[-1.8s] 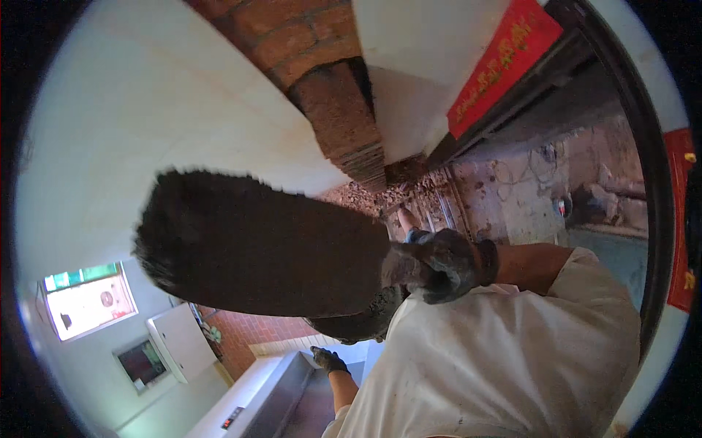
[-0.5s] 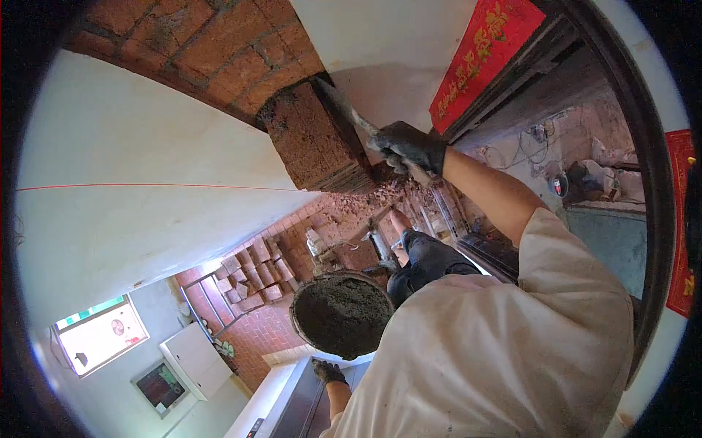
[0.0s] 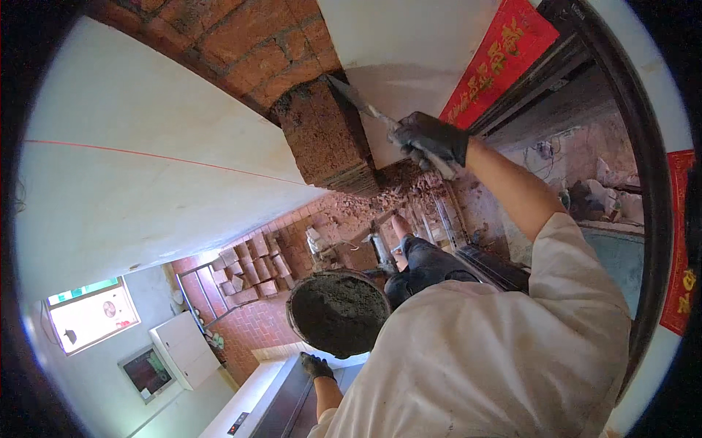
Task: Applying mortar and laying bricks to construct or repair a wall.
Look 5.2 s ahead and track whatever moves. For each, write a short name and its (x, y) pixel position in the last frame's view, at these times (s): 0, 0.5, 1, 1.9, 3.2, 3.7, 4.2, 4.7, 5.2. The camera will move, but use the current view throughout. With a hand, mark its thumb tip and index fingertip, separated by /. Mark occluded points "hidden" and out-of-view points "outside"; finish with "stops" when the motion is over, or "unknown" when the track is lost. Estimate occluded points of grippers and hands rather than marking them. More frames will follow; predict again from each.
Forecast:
steel bricklaying trowel: (360, 103) (365, 58) (358, 176) (380, 176) (347, 325) (335, 279) (354, 304) (350, 302) (320, 297)
black mortar bucket: (338, 313) (338, 313) (338, 313) (338, 313) (335, 317) (326, 319) (325, 315) stops
left hand: (302, 354)/(307, 350) (308, 355)/(311, 352) (292, 338)/(280, 334) (287, 290)/(274, 277) (319, 338)/(299, 327) (314, 343)/(292, 332) stops
right hand: (402, 134)/(410, 144) (433, 140)/(416, 128) (416, 236)/(408, 224) (457, 198)/(458, 196) (358, 298)/(355, 290) (363, 271)/(357, 263) (373, 277)/(367, 270) (376, 285)/(375, 278) (338, 289)/(338, 283)

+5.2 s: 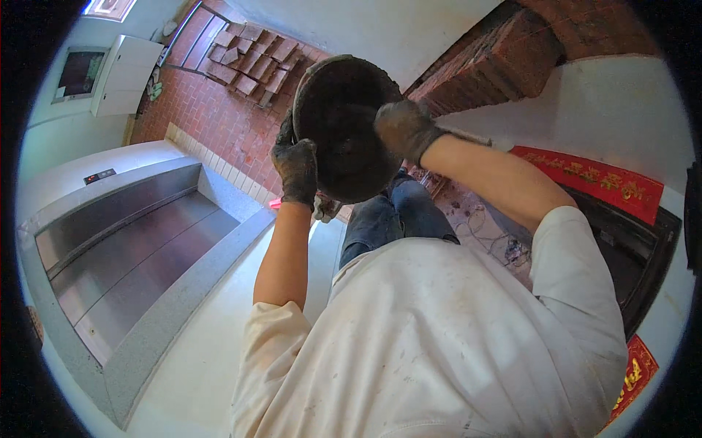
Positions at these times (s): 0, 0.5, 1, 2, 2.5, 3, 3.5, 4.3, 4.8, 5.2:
steel bricklaying trowel: (360, 116) (355, 87) (355, 104) (378, 118) (390, 119) (355, 144) (433, 125) (584, 73) (433, 75) (398, 131)
black mortar bucket: (347, 129) (348, 131) (346, 131) (349, 129) (347, 119) (377, 87) (376, 85) (376, 93) (379, 86) (377, 82)
left hand: (310, 142)/(299, 111) (309, 144)/(301, 109) (307, 146)/(297, 110) (311, 143)/(298, 110) (306, 142)/(292, 100) (327, 124)/(305, 77) (322, 121)/(315, 82) (325, 116)/(314, 78) (334, 100)/(321, 56) (336, 86)/(328, 45)
right hand: (388, 129)/(391, 125) (371, 95)/(379, 93) (377, 128)/(382, 123) (404, 136)/(407, 132) (435, 133)/(436, 129) (383, 174)/(381, 169) (455, 177)/(451, 177) (545, 106)/(548, 99) (446, 85)/(449, 88) (407, 129)/(404, 111)

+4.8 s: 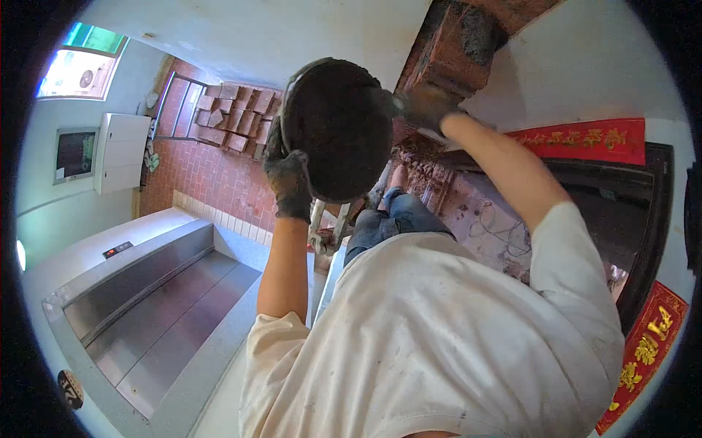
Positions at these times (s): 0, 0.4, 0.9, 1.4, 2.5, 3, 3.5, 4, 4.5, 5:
steel bricklaying trowel: (384, 102) (363, 163) (356, 123) (387, 119) (347, 189) (414, 160) (491, 65) (508, 51) (504, 30) (507, 20)
black mortar bucket: (337, 129) (334, 126) (325, 127) (334, 124) (321, 194) (328, 196) (332, 193) (348, 191) stops
left hand: (301, 154)/(281, 119) (299, 141)/(284, 107) (292, 140)/(278, 108) (304, 131)/(284, 107) (300, 236)/(286, 215) (312, 244)/(314, 238) (319, 243)/(319, 238) (262, 189)/(249, 180) (420, 20)/(424, 5) outside/(448, 2)
right hand: (396, 107)/(402, 108) (370, 159)/(363, 145) (382, 140)/(383, 132) (408, 131)/(407, 125) (382, 213)/(384, 206) (444, 208)/(440, 202) (477, 101)/(479, 86) (527, 102)/(526, 78) (550, 57)/(547, 48) (545, 47)/(532, 37)

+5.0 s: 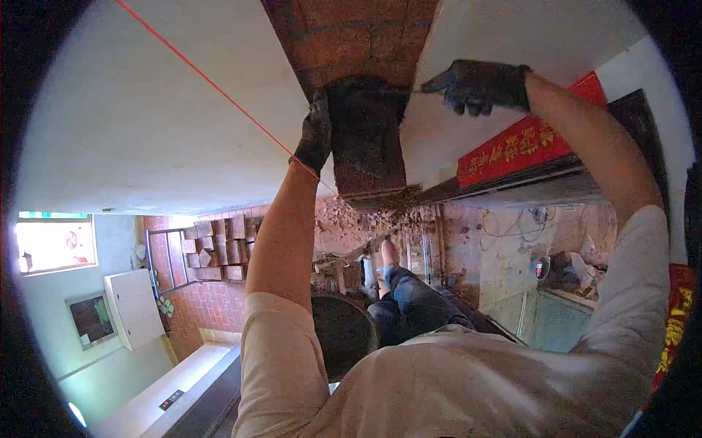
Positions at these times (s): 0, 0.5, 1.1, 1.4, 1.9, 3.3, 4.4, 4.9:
steel bricklaying trowel: (389, 91) (393, 148) (423, 148) (417, 165) (377, 199) (411, 136) (371, 66) (387, 83)
left hand: (319, 96)/(328, 91) (326, 112)/(331, 99) (301, 149)/(313, 134) (283, 194)/(287, 176) (323, 172)/(336, 154) (249, 292)/(257, 277) (254, 338)/(251, 324) (246, 338)/(246, 324)
right hand: (448, 98)/(428, 89) (470, 150)/(446, 140) (492, 150)/(485, 137) (487, 215)/(485, 207) (405, 231)/(406, 237) (428, 165)/(427, 191) (425, 54)/(434, 53) (458, 84)/(452, 77)

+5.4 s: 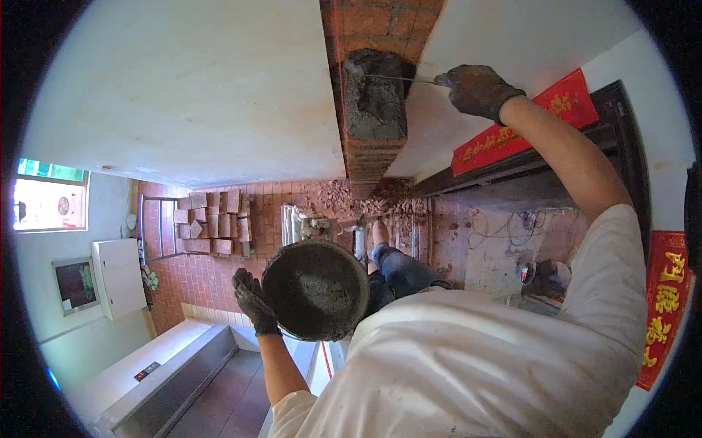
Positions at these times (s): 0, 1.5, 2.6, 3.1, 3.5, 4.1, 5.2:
steel bricklaying trowel: (397, 78) (452, 94) (377, 223) (501, 272) (525, 259) (451, 240) (387, 161)
black mortar bucket: (315, 290) (315, 290) (265, 257) (451, 243) (519, 264) (492, 281) (492, 281)
wide red clay brick: hidden hidden hidden hidden hidden (324, 279) (210, 252)
left hand: (238, 284)/(236, 272) (278, 340)/(271, 333) (277, 316)/(273, 310) (381, 257)/(384, 248) (268, 264)/(268, 260) (319, 286)/(311, 278) (210, 292)/(171, 278)
right hand: (457, 90)/(446, 83) (481, 141)/(478, 137) (394, 264)/(393, 263) (482, 279)/(478, 283) (520, 275)/(512, 280) (467, 262)/(472, 260) (383, 212)/(374, 211)

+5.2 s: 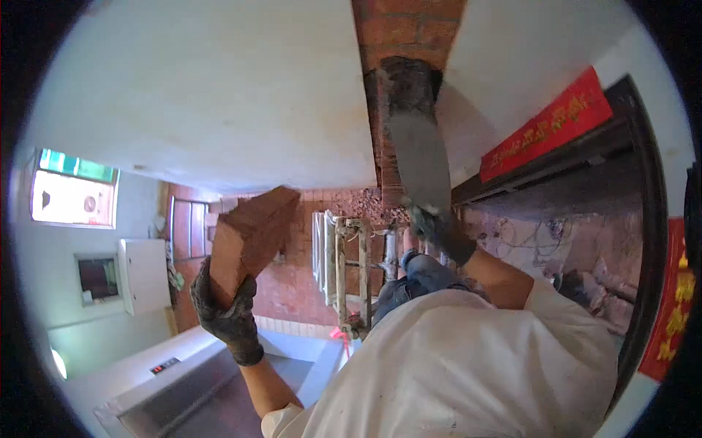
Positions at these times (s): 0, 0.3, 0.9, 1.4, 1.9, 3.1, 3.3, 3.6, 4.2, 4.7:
steel bricklaying trowel: (420, 162) (490, 112) (509, 102) (449, 76) (444, 72) (463, 121) (432, 114) (435, 102) (430, 101) (433, 111)
wide red clay brick: (252, 239) (398, 189) (449, 143) (412, 115) (409, 106) stops
left hand: (248, 278)/(211, 262) (321, 187)/(294, 148) (332, 112)/(334, 107) (398, 95)/(393, 94) (388, 83)/(383, 82) (395, 94)/(405, 83) (397, 89)/(401, 86) (403, 91)/(399, 85) (402, 92)/(403, 87) (398, 88)/(399, 81)
right hand: (417, 210)/(408, 209) (472, 176)/(457, 157) (485, 137)/(472, 129) (442, 107)/(432, 117) (436, 99)/(435, 109) (446, 195)/(444, 188) (433, 199)/(423, 207) (442, 191)/(427, 197) (439, 173)/(425, 187) (437, 185)/(424, 193)

